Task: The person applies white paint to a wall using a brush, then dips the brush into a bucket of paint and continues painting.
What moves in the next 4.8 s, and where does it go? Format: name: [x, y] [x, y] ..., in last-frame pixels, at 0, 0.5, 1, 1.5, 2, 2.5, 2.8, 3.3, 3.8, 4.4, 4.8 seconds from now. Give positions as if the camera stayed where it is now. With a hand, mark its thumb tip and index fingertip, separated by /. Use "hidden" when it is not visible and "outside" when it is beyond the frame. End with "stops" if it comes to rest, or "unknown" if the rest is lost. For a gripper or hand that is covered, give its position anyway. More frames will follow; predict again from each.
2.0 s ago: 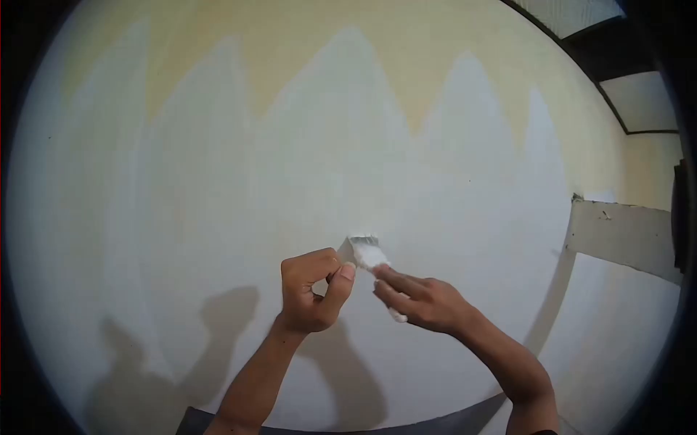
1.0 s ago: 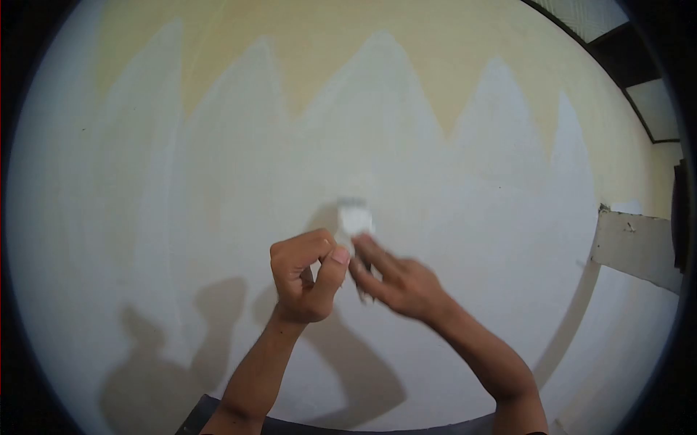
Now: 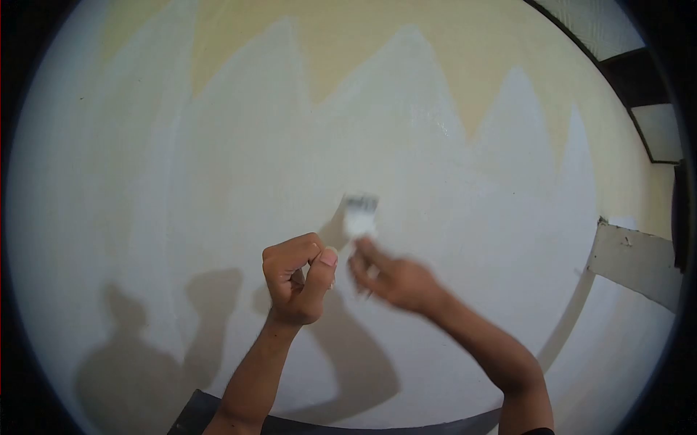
paintbrush coated in white paint: [359, 229] [405, 142] [347, 222] [300, 260] [387, 168] [425, 146] [384, 192] [402, 182] [476, 358] [472, 402] [462, 390]
left hand: [324, 252]/[313, 280] [322, 229]/[318, 255] [307, 230]/[299, 252] [313, 228]/[303, 259] [311, 225]/[301, 254] [379, 180]/[357, 213] [363, 204]/[351, 235] [356, 237]/[342, 267] [458, 372]/[454, 390] [463, 422]/[455, 431] [465, 407]/[459, 416]
right hand: [366, 280]/[356, 263] [418, 163]/[410, 142] [361, 232]/[356, 222] [325, 298]/[315, 288] [394, 204]/[385, 185] [451, 168]/[444, 146] [389, 241]/[381, 225] [409, 222]/[405, 204] [501, 381]/[489, 377] [477, 422]/[467, 414] [474, 415]/[465, 406]

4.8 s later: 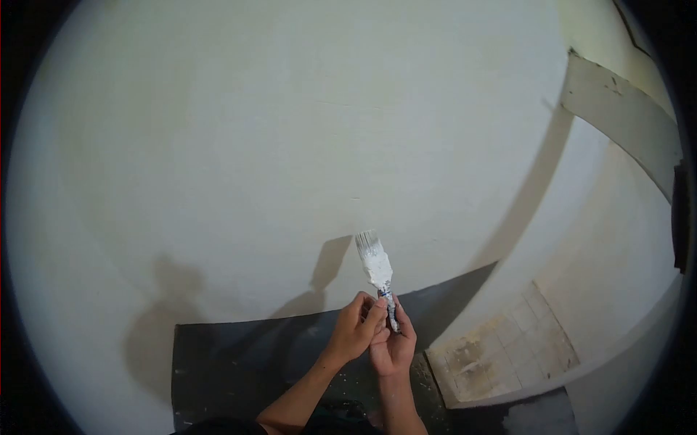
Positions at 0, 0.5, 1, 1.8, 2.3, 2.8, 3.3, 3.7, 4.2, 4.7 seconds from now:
paintbrush coated in white paint: [380, 275] [367, 253] [357, 257] [330, 178] [324, 198] [512, 297] [533, 317] [514, 338] [485, 417] outside
left hand: [382, 302]/[379, 312] [385, 298]/[379, 299] [374, 293]/[372, 295] [316, 300]/[316, 279] [337, 294]/[349, 297] [507, 312]/[498, 321] [520, 311]/[511, 322] [496, 332]/[484, 335] [481, 414]/[473, 408] [484, 432]/[476, 429]
right hand: [402, 311]/[391, 295] [394, 299]/[381, 277] [381, 300]/[370, 273] [358, 225]/[352, 199] [354, 257]/[346, 223] [508, 318]/[504, 312] [520, 319]/[522, 324] [499, 335]/[504, 341] [465, 412]/[484, 416] outside

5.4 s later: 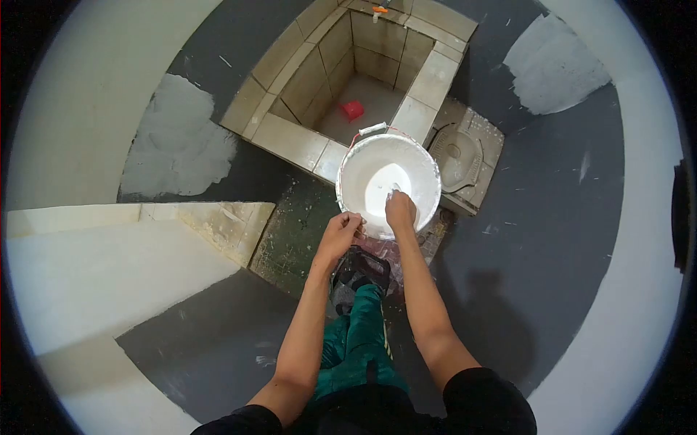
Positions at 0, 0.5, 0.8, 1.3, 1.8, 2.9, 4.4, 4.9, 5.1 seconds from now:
paintbrush coated in white paint: [392, 194] [397, 183] [368, 193] [372, 194] [393, 204] [414, 217] [410, 207] [418, 206] [423, 209]
left hand: [359, 215]/[364, 224] [354, 210]/[360, 218] [355, 212]/[361, 219] [360, 215]/[366, 223] [364, 223]/[369, 230] [391, 234]/[395, 240] [414, 235]/[416, 237] [419, 230]/[422, 234] [423, 234]/[423, 236]
right hand: [389, 197]/[392, 200] [393, 184]/[398, 183] [370, 194]/[371, 189] [372, 198]/[373, 195] [407, 223]/[399, 220] [405, 234]/[396, 249] [419, 244]/[397, 258] [423, 240]/[405, 246] [434, 242]/[407, 258]

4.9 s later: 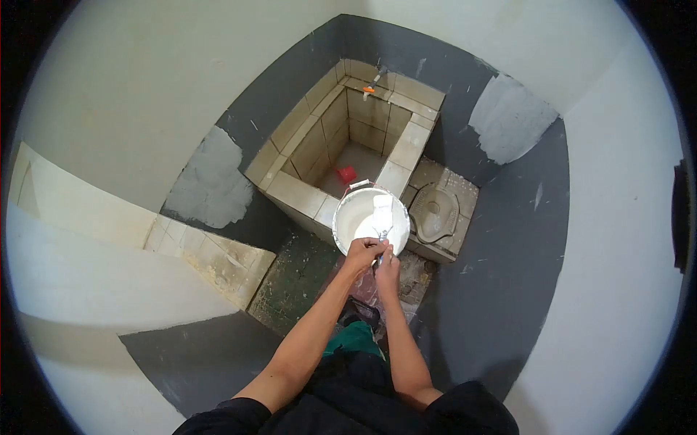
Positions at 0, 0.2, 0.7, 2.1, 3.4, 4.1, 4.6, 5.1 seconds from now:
paintbrush coated in white paint: [383, 225] [386, 226] [384, 227] [129, 321] hidden hidden hidden hidden
left hand: [384, 238]/[388, 244] [387, 241]/[388, 245] [388, 243]/[390, 251] [138, 344]/[147, 345] outside unknown
right hand: [388, 246]/[378, 254] [395, 247]/[378, 259] [392, 244]/[376, 252] [166, 338]/[142, 328] unknown

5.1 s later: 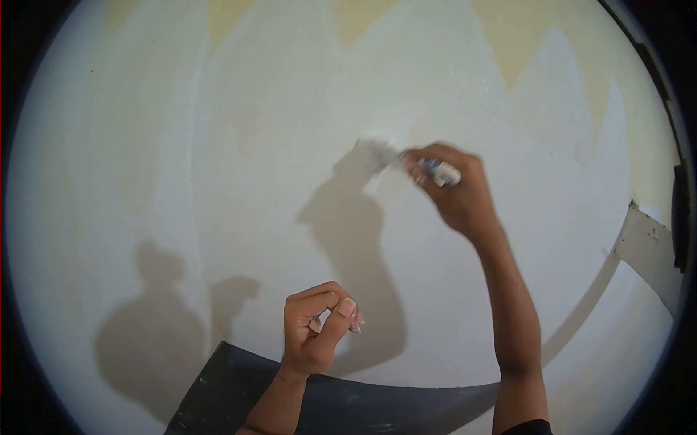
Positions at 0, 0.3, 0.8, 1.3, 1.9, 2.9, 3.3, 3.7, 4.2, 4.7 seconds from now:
paintbrush coated in white paint: [399, 161] [355, 165] [371, 144] [370, 164] [369, 185] [377, 199] [434, 148] [417, 193] [351, 133] [329, 94]
left hand: [348, 302]/[353, 325] [319, 295]/[321, 315] [298, 253]/[306, 267] [365, 248]/[379, 220] [353, 243]/[367, 205] [322, 238]/[339, 201] [352, 237]/[370, 200] [375, 242]/[393, 205] [314, 251]/[326, 215] [252, 200]/[268, 177]
right hand: [415, 171]/[412, 157] [365, 209]/[354, 186] [387, 156]/[383, 140] [360, 251]/[355, 238] [371, 238]/[371, 204] [392, 230]/[383, 205] [437, 192]/[434, 170] [430, 222]/[427, 199] [355, 172]/[348, 151] [340, 109]/[336, 96]

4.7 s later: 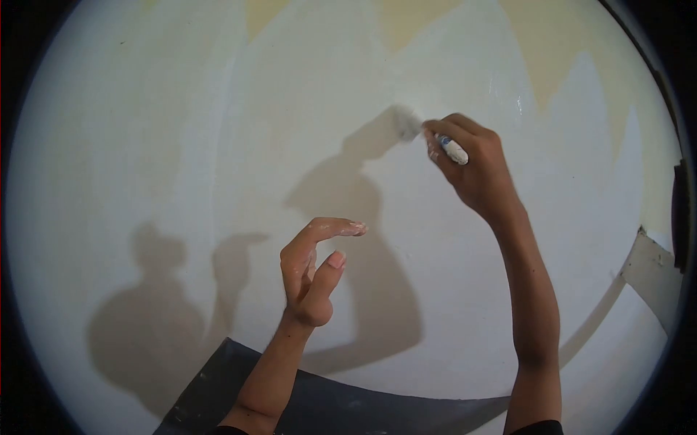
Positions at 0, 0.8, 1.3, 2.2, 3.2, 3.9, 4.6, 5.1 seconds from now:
paintbrush coated in white paint: [420, 129] [350, 116] [265, 181] [286, 143] [376, 101] [290, 151] [289, 155] [309, 122]
left hand: [338, 259]/[353, 228] [272, 247]/[285, 223] [222, 246]/[233, 226] [224, 240]/[233, 226] [204, 231]/[217, 230] [229, 249]/[241, 249] [220, 238]/[231, 240] [228, 219]/[243, 212]
right hand: [432, 149]/[429, 134] [363, 140]/[355, 127] [273, 187]/[273, 179] [295, 138]/[296, 133] [381, 142]/[370, 116] [289, 183]/[291, 175] [291, 193]/[290, 181] [316, 125]/[315, 118]

